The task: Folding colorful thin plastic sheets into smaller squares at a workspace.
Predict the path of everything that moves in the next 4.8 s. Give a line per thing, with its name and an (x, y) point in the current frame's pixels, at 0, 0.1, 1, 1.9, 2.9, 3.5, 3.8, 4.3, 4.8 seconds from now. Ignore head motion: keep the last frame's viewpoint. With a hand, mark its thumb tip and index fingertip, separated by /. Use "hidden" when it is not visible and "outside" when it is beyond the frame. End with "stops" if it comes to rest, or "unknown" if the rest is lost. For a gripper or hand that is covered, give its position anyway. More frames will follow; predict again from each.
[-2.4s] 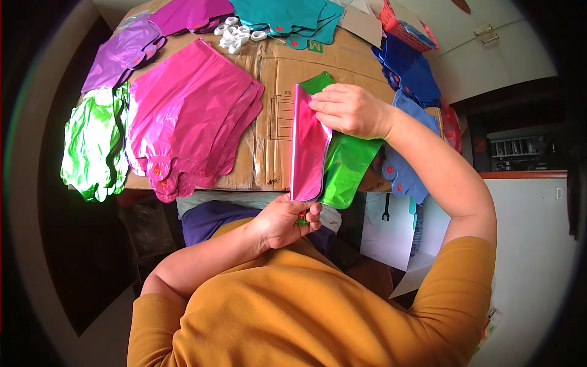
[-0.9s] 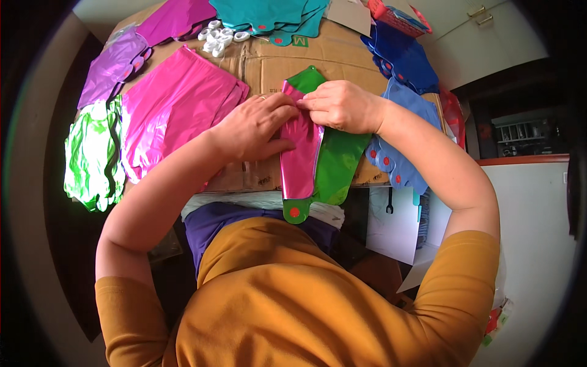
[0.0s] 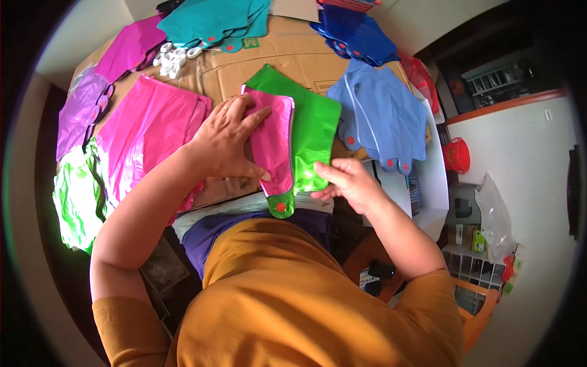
pink and green foil sheet bundle: (290, 138) (283, 137) (289, 139) (287, 140) (273, 140) stops
stack of light blue foil sheets: (379, 117) (377, 109) (369, 106) stops
left hand: (260, 174)/(268, 105) (255, 174)/(262, 105) (262, 175)/(265, 103) (260, 175)/(260, 104) (266, 173)/(256, 94) (264, 174)/(257, 97) (264, 175)/(268, 100) (264, 173)/(262, 100) (262, 174)/(259, 100)
right hand: (320, 161)/(316, 174) (355, 134)/(352, 146) (351, 157)/(354, 174) (312, 120)/(313, 118) (267, 156)/(272, 120) (266, 150)/(255, 121) (266, 151)/(255, 123) (266, 153)/(255, 125) (269, 145)/(258, 120)

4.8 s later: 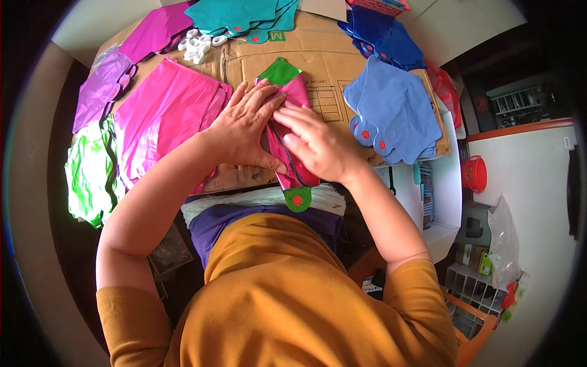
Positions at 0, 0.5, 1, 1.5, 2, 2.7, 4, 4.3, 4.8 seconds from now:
pink and green foil sheet bundle: (289, 133) (289, 134) (289, 135) (289, 135) (289, 134) (288, 133) (287, 157) (287, 154) (280, 115)
left hand: (277, 167)/(281, 93) (280, 169)/(290, 101) (281, 173)/(290, 115) (281, 172)/(290, 117) (280, 173)/(290, 116) (273, 168)/(286, 116) (260, 172)/(273, 157) (260, 169)/(271, 156) (265, 148)/(257, 148)
right hand: (287, 138)/(279, 112) (290, 134)/(290, 94) (305, 198)/(296, 149) (322, 171)/(315, 146) (307, 121)/(299, 97) (292, 128)/(292, 88) (314, 164)/(304, 157) (314, 156)/(310, 151) (300, 138)/(313, 146)

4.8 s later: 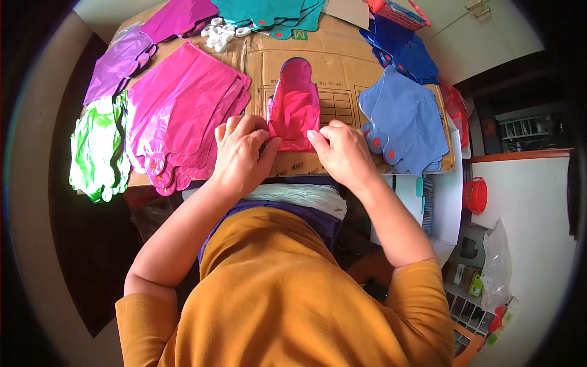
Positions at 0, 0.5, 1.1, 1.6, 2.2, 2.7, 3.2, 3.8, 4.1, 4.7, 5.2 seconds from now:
pink and green foil sheet bundle: (294, 112) (294, 115) (288, 116) (289, 117) (292, 120) (294, 125) (295, 165) (294, 162) (294, 164) (296, 144) (297, 128)
left hand: (276, 142)/(268, 141) (270, 139)/(265, 132) (281, 150)/(294, 134) (279, 138)/(288, 118) (274, 139)/(287, 112) (274, 158)/(292, 130) (269, 183)/(283, 168) (266, 175)/(278, 164) (265, 175)/(277, 163) (266, 152)/(275, 140) (271, 140)/(265, 95)
right hand: (311, 136)/(323, 146) (312, 136)/(320, 140) (307, 129)/(309, 93) (308, 134)/(307, 99) (310, 141)/(306, 102) (315, 171)/(309, 152) (325, 185)/(310, 167) (319, 170)/(312, 160) (321, 165)/(315, 159) (319, 153)/(319, 140) (315, 146)/(327, 123)

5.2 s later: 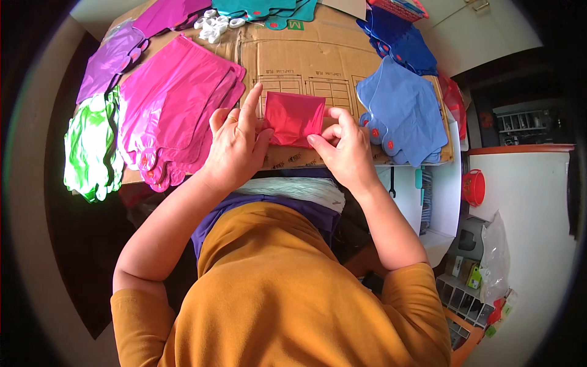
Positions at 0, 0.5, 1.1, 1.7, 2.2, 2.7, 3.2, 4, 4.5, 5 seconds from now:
pink and green foil sheet bundle: (293, 119) (289, 122) (294, 121) (294, 125) (289, 121) (290, 125) (297, 144) (293, 144) (285, 124) (286, 122)
left hand: (266, 132)/(260, 86) (262, 137)/(260, 94) (297, 158)/(300, 117) (301, 165)/(300, 116) (303, 166)/(297, 113) (302, 155)/(288, 98) (297, 181)/(294, 119) (273, 158)/(279, 151) (268, 137)/(275, 132) (269, 135)/(274, 127)
right hand: (312, 138)/(325, 114) (311, 138)/(308, 114) (310, 143)/(308, 121) (308, 143)/(303, 102) (292, 142)/(291, 98) (293, 150)/(295, 100) (329, 175)/(337, 173) (302, 164)/(293, 166) (322, 150)/(312, 126) (310, 115)/(302, 114)

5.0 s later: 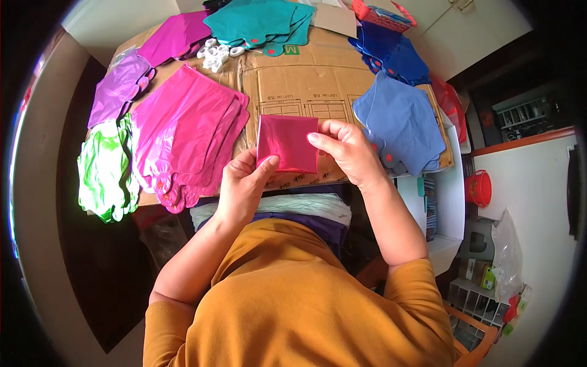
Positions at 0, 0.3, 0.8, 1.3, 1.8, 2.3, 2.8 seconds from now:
pink and green foil sheet bundle: (288, 144) (289, 145) (293, 151) (293, 152) (294, 148) (287, 170) (284, 178)
left hand: (274, 157)/(278, 150) (276, 158)/(280, 151) (280, 165)/(282, 154) (279, 165)/(282, 156) (280, 163)/(280, 150) (260, 184)/(249, 130) (268, 208)/(254, 178)
right hand: (310, 137)/(303, 136) (309, 158)/(300, 156) (314, 124)/(304, 134) (319, 123)/(307, 125) (316, 143)/(311, 129) (314, 193)/(310, 190) (307, 202)/(303, 200)

